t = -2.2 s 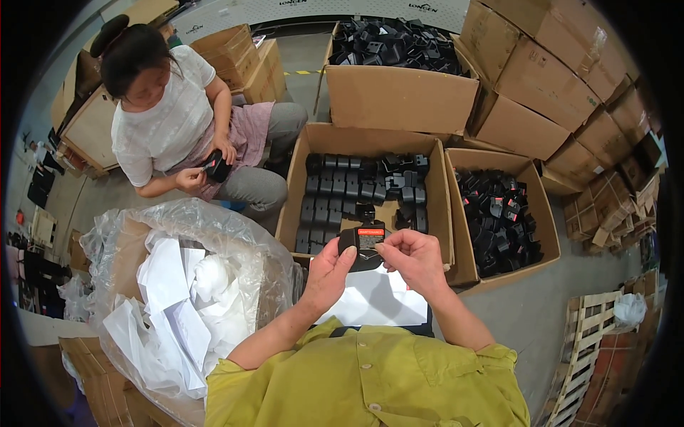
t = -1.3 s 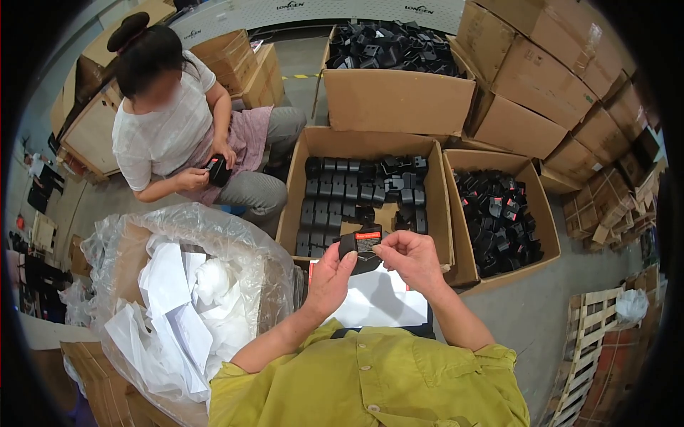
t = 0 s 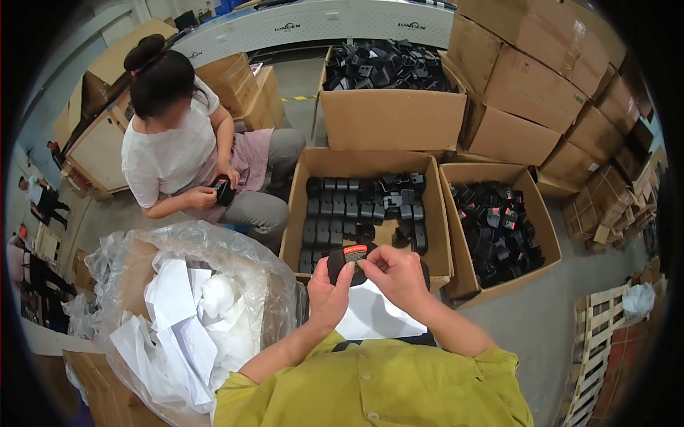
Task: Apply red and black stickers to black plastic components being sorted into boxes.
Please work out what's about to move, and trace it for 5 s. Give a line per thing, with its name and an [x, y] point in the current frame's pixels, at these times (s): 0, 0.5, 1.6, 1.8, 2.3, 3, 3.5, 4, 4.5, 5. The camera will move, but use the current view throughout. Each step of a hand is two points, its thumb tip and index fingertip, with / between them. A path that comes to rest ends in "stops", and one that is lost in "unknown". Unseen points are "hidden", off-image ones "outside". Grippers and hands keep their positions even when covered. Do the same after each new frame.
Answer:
nearly empty white sticker sheet: [372, 313] [372, 313] [366, 301] [356, 304] [355, 314] [375, 259] [352, 261] [309, 245] [312, 232] [323, 231]
red and black sticker: hidden hidden hidden hidden hidden hidden hidden [365, 275] [385, 287] [393, 263]
left hand: [351, 266]/[345, 259] [347, 269]/[339, 261] [326, 274]/[320, 262] [317, 276]/[312, 265] [333, 275]/[327, 265] [339, 280]/[320, 259] [355, 290]/[351, 276] [327, 269]/[328, 257] [348, 272]/[347, 262] [349, 265]/[347, 255]
right hand: [364, 263]/[372, 264] [362, 269]/[382, 253] [379, 276]/[382, 258] [369, 285]/[373, 271] [379, 278]/[380, 274] [401, 252]/[401, 254] [376, 257]/[373, 260] [378, 253]/[378, 244] [366, 286]/[372, 275] [404, 254]/[401, 253]

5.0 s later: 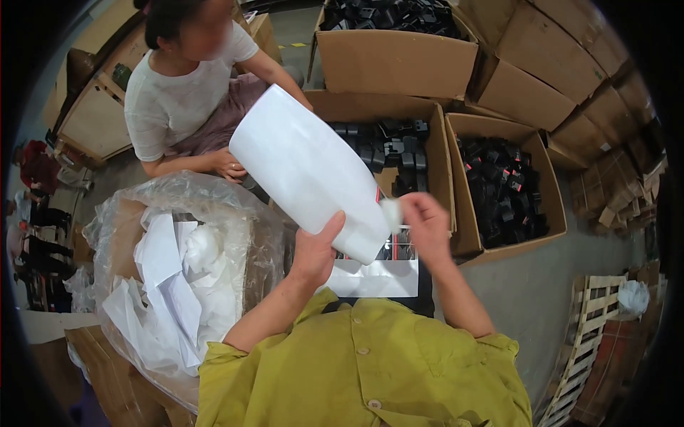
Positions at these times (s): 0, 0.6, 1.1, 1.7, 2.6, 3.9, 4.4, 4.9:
nearly empty white sticker sheet: [310, 174] [365, 273] [364, 276] [364, 272] [361, 269] [370, 271] stops
red and black sticker: [391, 215] [417, 260] [395, 229] [362, 209] [378, 197] [427, 159] [385, 188] [363, 217]
black plastic component: hidden hidden hidden hidden [382, 209] [393, 192] [333, 197] [353, 220]
left hand: [340, 215]/[339, 203] [346, 290]/[341, 277] [381, 252]/[386, 233] [359, 214]/[355, 203] [361, 256]/[353, 239] [387, 222]/[375, 191] [323, 198]/[329, 192] [344, 215]/[356, 210]
right hand: [404, 206]/[401, 204] [413, 249]/[414, 249] [405, 218]/[405, 212] [381, 210]/[382, 209] [386, 223]/[384, 200] [380, 210]/[416, 162] [390, 203]/[395, 200] [372, 224]/[377, 225]

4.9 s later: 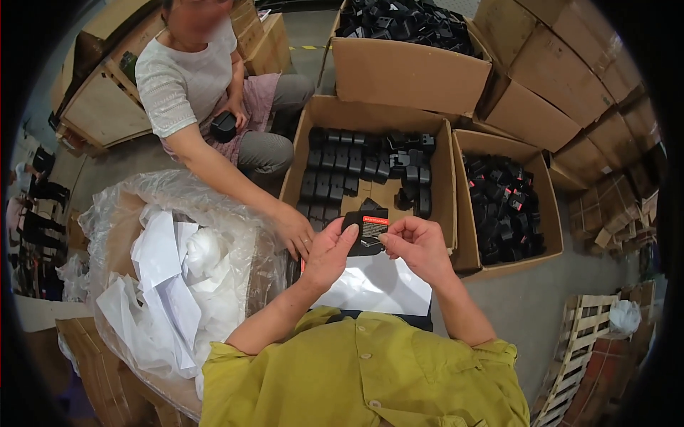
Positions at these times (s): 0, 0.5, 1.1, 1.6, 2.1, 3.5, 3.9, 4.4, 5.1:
nearly empty white sticker sheet: [376, 286] [376, 286] [376, 286] [376, 286] [376, 286] [376, 286] [376, 275] [367, 275] [377, 202]
red and black sticker: [374, 230] [391, 220] [377, 238] [376, 236] [375, 234] hidden hidden hidden hidden
black plastic component: [363, 232] [363, 234] [366, 241] [362, 242] [361, 242] [496, 204] hidden hidden hidden
left hand: [355, 226]/[366, 222] [352, 227]/[362, 224] [354, 231]/[368, 230] [354, 235]/[369, 233] [353, 235]/[369, 233] [362, 232]/[357, 212] [341, 246]/[336, 229] [350, 247]/[346, 232] [383, 241]/[379, 223]
right hand: [383, 237]/[387, 238] [401, 226]/[403, 230] [388, 246]/[391, 248] [386, 244]/[390, 247] [384, 241]/[388, 245] [499, 211]/[480, 216] [389, 246]/[394, 231] [367, 246]/[371, 240] [402, 190]/[401, 196]

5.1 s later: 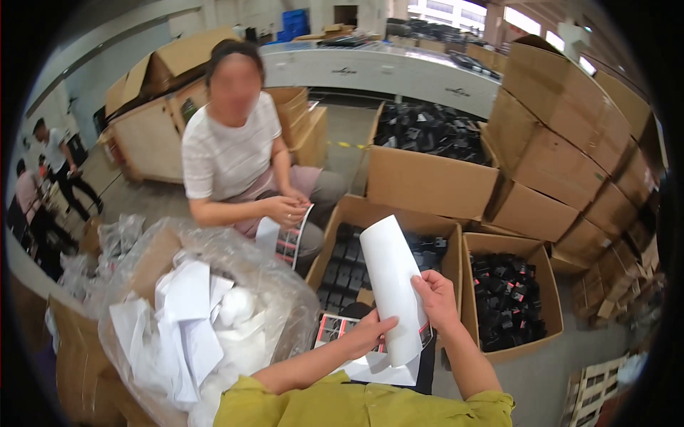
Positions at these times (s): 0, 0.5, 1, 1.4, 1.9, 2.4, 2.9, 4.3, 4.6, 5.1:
nearly empty white sticker sheet: [393, 288] [356, 281] [344, 264] [291, 248] [150, 346] [193, 293] stops
red and black sticker: [425, 333] [402, 314] [400, 317] [440, 293] [434, 321] [418, 334] [385, 294] [423, 279] [386, 290] [369, 314]
left hand: [396, 318]/[393, 306] [371, 297]/[376, 291] [369, 291]/[370, 281] [300, 287]/[298, 267] [150, 352]/[127, 337] [183, 366]/[159, 361] [384, 330]/[380, 298] [371, 340]/[371, 316] [370, 348]/[366, 328] [373, 349]/[371, 331]
right hand: [413, 279]/[412, 283] [405, 287]/[407, 281] [396, 311]/[395, 308] [456, 284]/[452, 284] [446, 306]/[447, 309] [430, 319]/[428, 321] [396, 285]/[397, 291] [425, 298]/[427, 288] [394, 308]/[390, 293] [372, 321]/[370, 318]

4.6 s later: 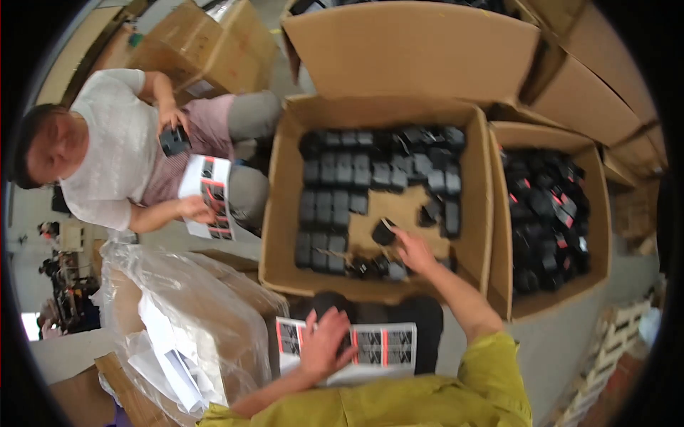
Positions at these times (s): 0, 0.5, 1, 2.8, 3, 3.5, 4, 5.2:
red and black sticker: [389, 224] [378, 242] [405, 211] [318, 376] [311, 357] [313, 357] [318, 344] [313, 335]
black plastic component: [383, 234] [389, 239] [397, 230] [315, 325] [309, 330] [313, 339] [313, 338] [310, 333]
left hand: [355, 348]/[347, 323] [359, 348]/[353, 328] [368, 334]/[364, 313] [299, 327]/[313, 312] [293, 330]/[311, 319] [299, 338]/[317, 328] [297, 337]/[316, 325] [296, 332]/[314, 321]
right hand: [402, 249]/[395, 230] [382, 253]/[380, 250] [407, 249]/[404, 227] [336, 384]/[342, 379] [323, 369]/[329, 370] [325, 364]/[331, 364] [329, 353]/[338, 355] [323, 343]/[333, 345]

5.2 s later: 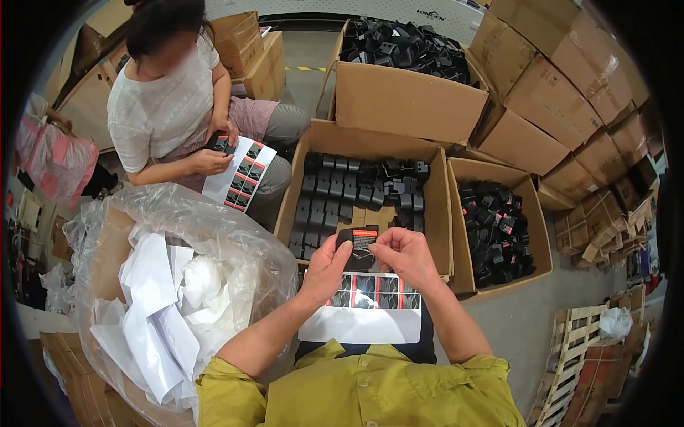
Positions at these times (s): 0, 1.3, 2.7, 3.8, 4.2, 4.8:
black plastic component: [356, 248] [342, 251] hidden hidden hidden hidden
sheet with rows of red and black stickers: [361, 307] [361, 307] [360, 319] [370, 298] [375, 295] [385, 296]
left hand: [349, 243]/[357, 240] [350, 251]/[347, 244] [333, 269]/[329, 255] [335, 264]/[325, 246] [347, 274]/[346, 270] [359, 296]/[358, 281]
right hand: [372, 247]/[377, 250] [366, 259]/[380, 237] [367, 291]/[370, 282] [391, 280]/[389, 275] [385, 271]/[385, 266] [400, 259]/[402, 268]

